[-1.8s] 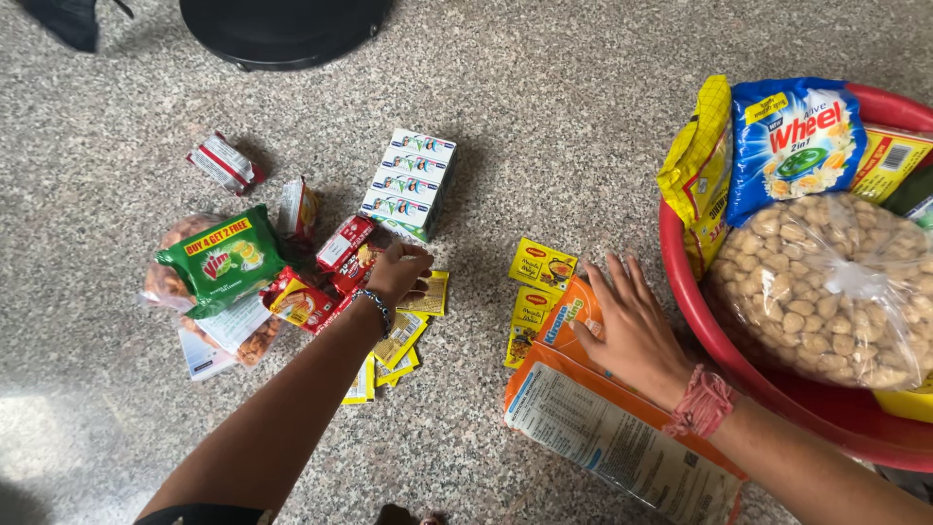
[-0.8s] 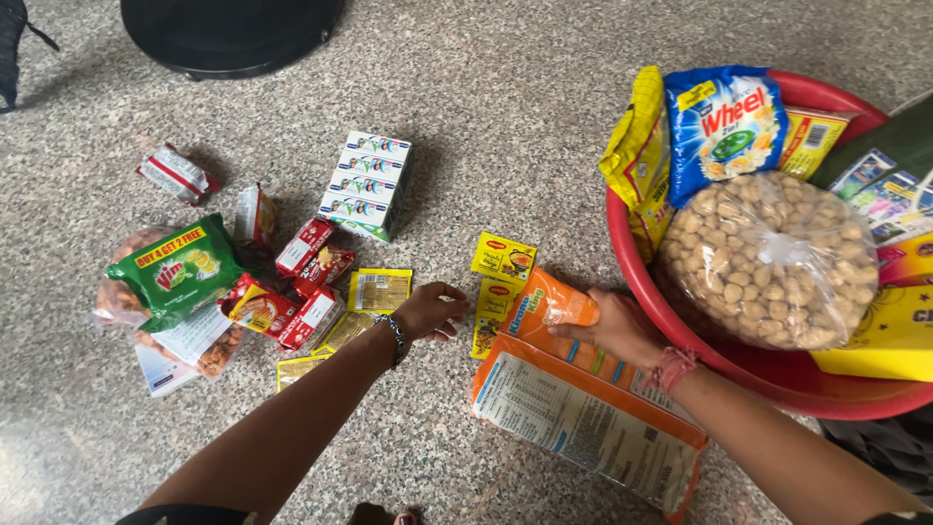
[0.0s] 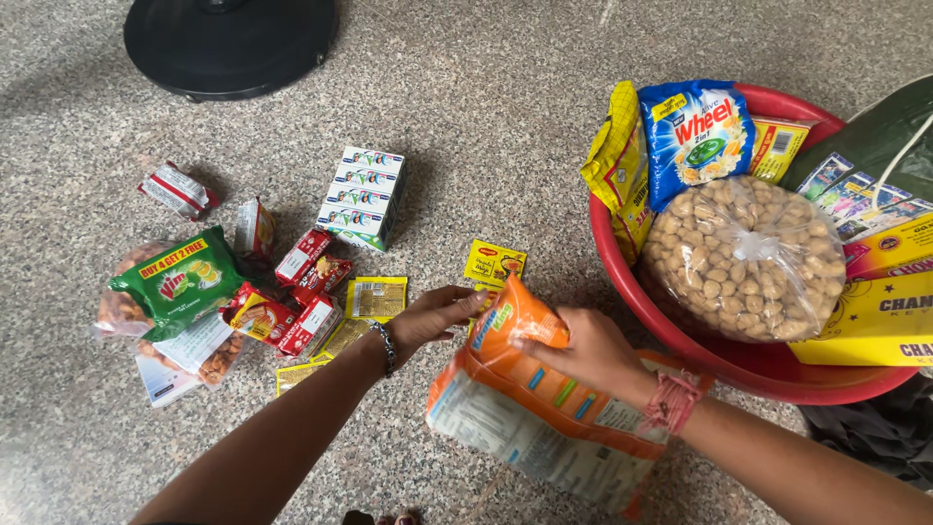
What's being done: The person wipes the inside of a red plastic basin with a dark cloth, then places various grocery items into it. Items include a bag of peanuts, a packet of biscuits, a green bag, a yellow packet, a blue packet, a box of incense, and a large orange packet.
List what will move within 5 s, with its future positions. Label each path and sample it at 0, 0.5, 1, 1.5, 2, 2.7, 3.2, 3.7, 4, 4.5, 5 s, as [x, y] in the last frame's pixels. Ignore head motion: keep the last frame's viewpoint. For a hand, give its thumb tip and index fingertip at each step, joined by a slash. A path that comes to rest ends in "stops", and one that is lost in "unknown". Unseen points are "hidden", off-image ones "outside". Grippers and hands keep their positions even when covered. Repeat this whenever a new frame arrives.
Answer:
large orange poha packet: [551, 397] [512, 350] [462, 309] [460, 334] [550, 266] [563, 290] [571, 289] [542, 321] [536, 282] [459, 177] [474, 187]
left hand: [478, 300]/[477, 302] [491, 325]/[492, 304] [446, 288]/[444, 272] [508, 143]/[485, 137] [532, 307]/[550, 211] [580, 290]/[582, 183] [680, 330]/[661, 146] [414, 189]/[426, 205] [442, 271]/[482, 261] [438, 213]/[464, 186] [457, 218]/[466, 178]
right hand: [518, 348]/[534, 336] [523, 294]/[519, 290] [533, 374]/[505, 327] [512, 352]/[495, 298] [574, 269]/[566, 219] [583, 283]/[573, 241] [592, 274]/[579, 257] [560, 311]/[546, 292] [596, 243]/[577, 216] [445, 386]/[399, 298] [641, 154]/[656, 85]

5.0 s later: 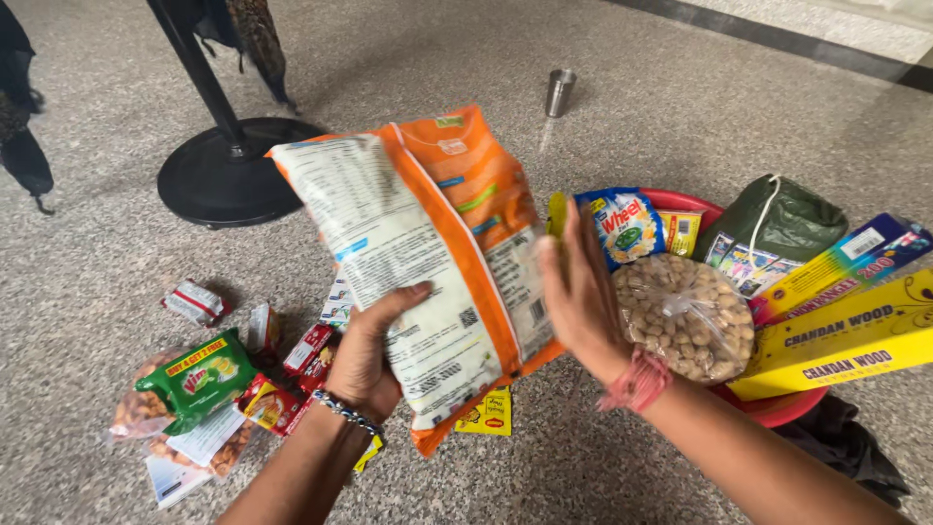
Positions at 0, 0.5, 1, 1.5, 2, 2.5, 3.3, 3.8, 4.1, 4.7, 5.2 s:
large orange poha packet: [430, 270] [456, 303] [494, 267] [358, 358] [377, 360] [339, 350] [351, 358] [384, 329] [464, 329] [610, 252] [743, 297]
left hand: [424, 297]/[429, 270] [445, 363]/[448, 317] [404, 302]/[424, 298] [353, 492]/[319, 398] [287, 364]/[340, 304] [290, 361]/[349, 309] [293, 336]/[360, 298] [246, 268]/[323, 243] [330, 285]/[369, 296] [532, 272]/[534, 249] [637, 290]/[638, 236]
right hand: [541, 241]/[549, 197] [536, 208]/[565, 171] [503, 243]/[503, 222] [370, 513]/[320, 417] [310, 385]/[336, 263] [452, 227]/[459, 187] [457, 262]/[446, 269] [502, 282]/[483, 272] [546, 284]/[535, 270] [699, 276]/[695, 231] [807, 367]/[806, 317]

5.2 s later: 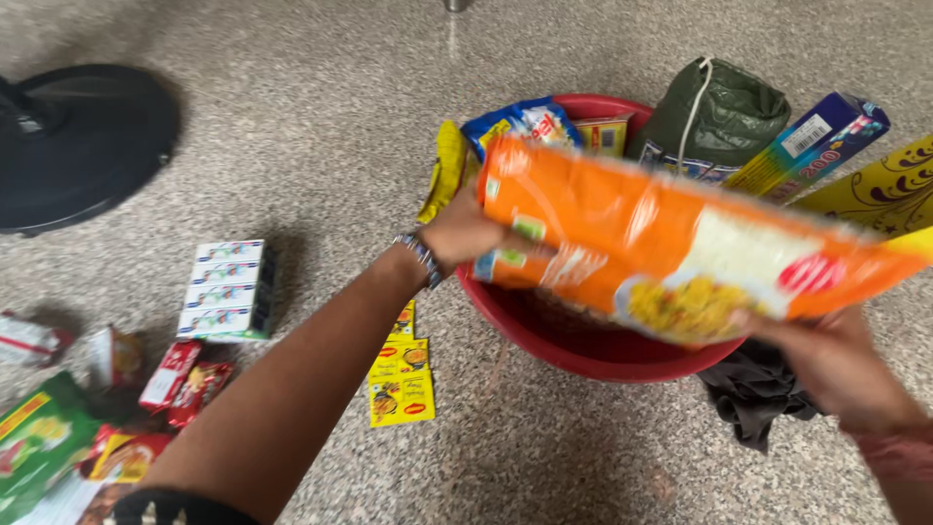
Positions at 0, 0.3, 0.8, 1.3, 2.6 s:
large orange poha packet: [671, 248] [636, 333] [644, 333] [633, 325] [660, 347]
left hand: [546, 255]/[547, 184] [513, 343]/[535, 308] [519, 301]/[526, 278] [490, 333]/[558, 257] [588, 387]/[562, 338]
right hand: [742, 321]/[744, 259] [725, 373]/[714, 346] [739, 368]/[723, 330] [755, 413]/[701, 305] [623, 366]/[606, 324]

